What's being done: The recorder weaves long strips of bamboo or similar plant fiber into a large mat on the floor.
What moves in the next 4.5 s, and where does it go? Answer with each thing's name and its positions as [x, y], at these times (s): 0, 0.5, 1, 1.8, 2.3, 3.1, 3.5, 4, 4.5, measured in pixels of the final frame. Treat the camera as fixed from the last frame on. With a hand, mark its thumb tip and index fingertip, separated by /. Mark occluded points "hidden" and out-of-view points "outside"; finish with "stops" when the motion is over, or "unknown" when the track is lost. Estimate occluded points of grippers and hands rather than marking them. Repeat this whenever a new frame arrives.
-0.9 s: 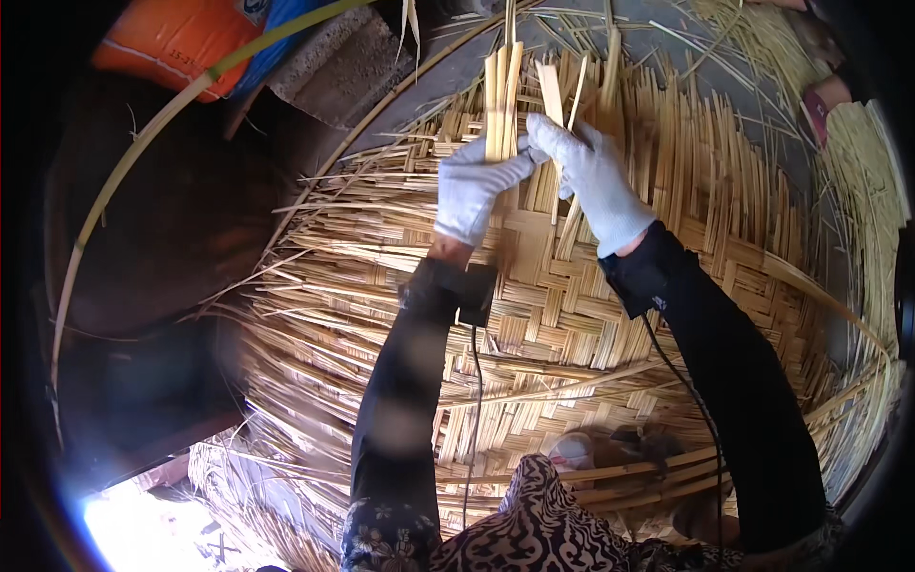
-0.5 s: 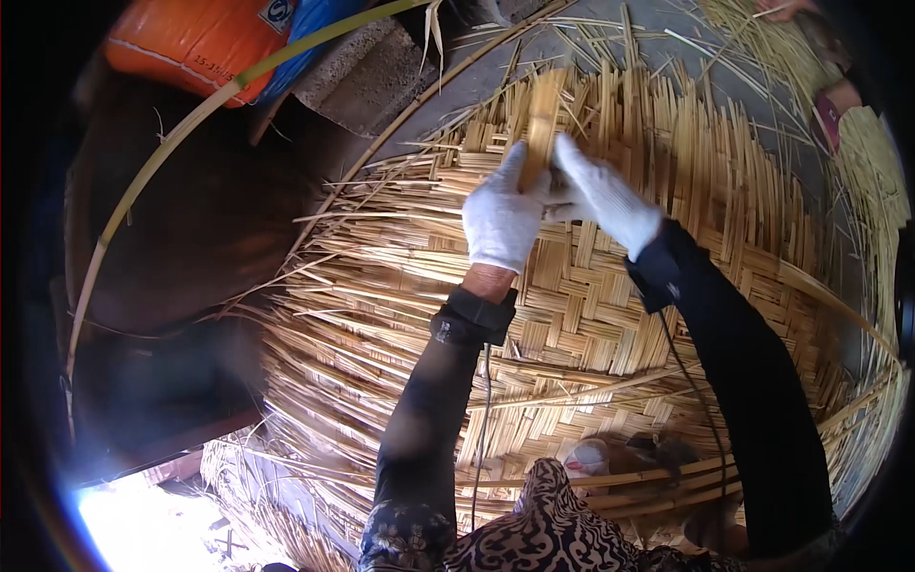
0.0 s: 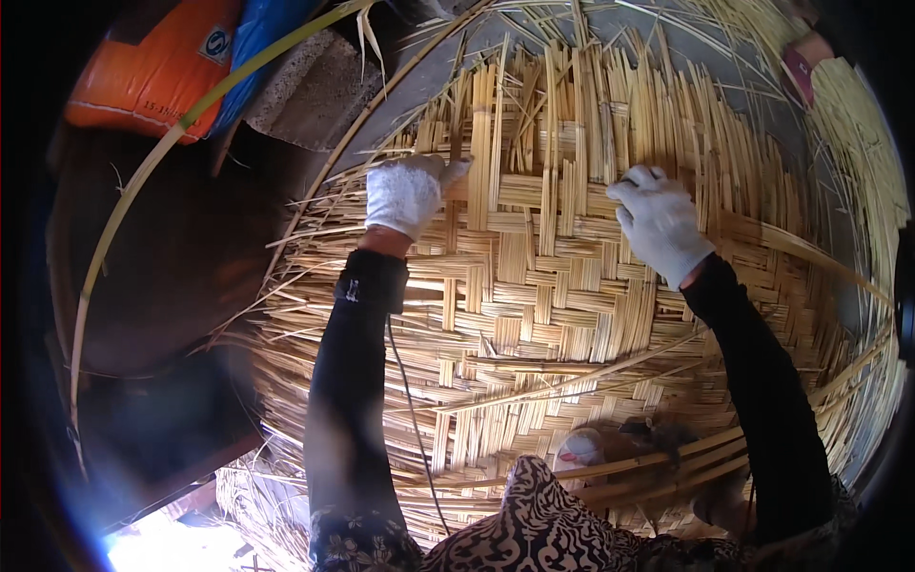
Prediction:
dark metal shears: [662, 436] [662, 436] [662, 436] [662, 436] [662, 436] [628, 423] [664, 423] [839, 281] [838, 251]
long flat bunch of bamboo strips: [796, 247] [796, 247] [796, 247] [796, 247] [796, 247] [796, 247] [796, 247] [856, 278] [868, 282]
left hand: [463, 165]/[433, 181] [450, 166]/[417, 188] [450, 174]/[416, 200] [554, 182]/[543, 166] [585, 304]/[590, 273] [834, 330]/[794, 236] unknown
right hand: [618, 205]/[622, 199] [524, 213]/[594, 151] [598, 214]/[606, 204] [794, 299]/[789, 264] [806, 355]/[808, 343] [624, 431]/[627, 424] [662, 423]/[656, 410] [820, 288]/[811, 278] [813, 272]/[814, 251]

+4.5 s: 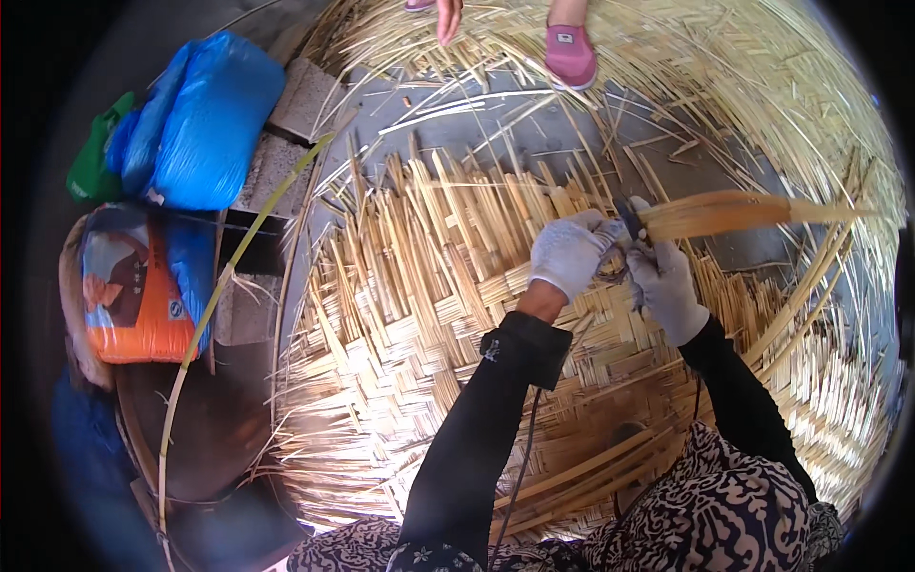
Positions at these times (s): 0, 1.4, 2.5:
dark metal shears: [632, 227] [712, 161] [554, 463]
long flat bunch of bamboo strips: [729, 212] [806, 142] [838, 247]
thin pale bamboo sliver: hidden [598, 217] [591, 145]
left hand: [617, 227]/[599, 240] [609, 255]/[600, 245] [524, 373]/[522, 355]
right hand: [631, 262]/[626, 237] [695, 190]/[685, 165] [675, 200]/[670, 185]

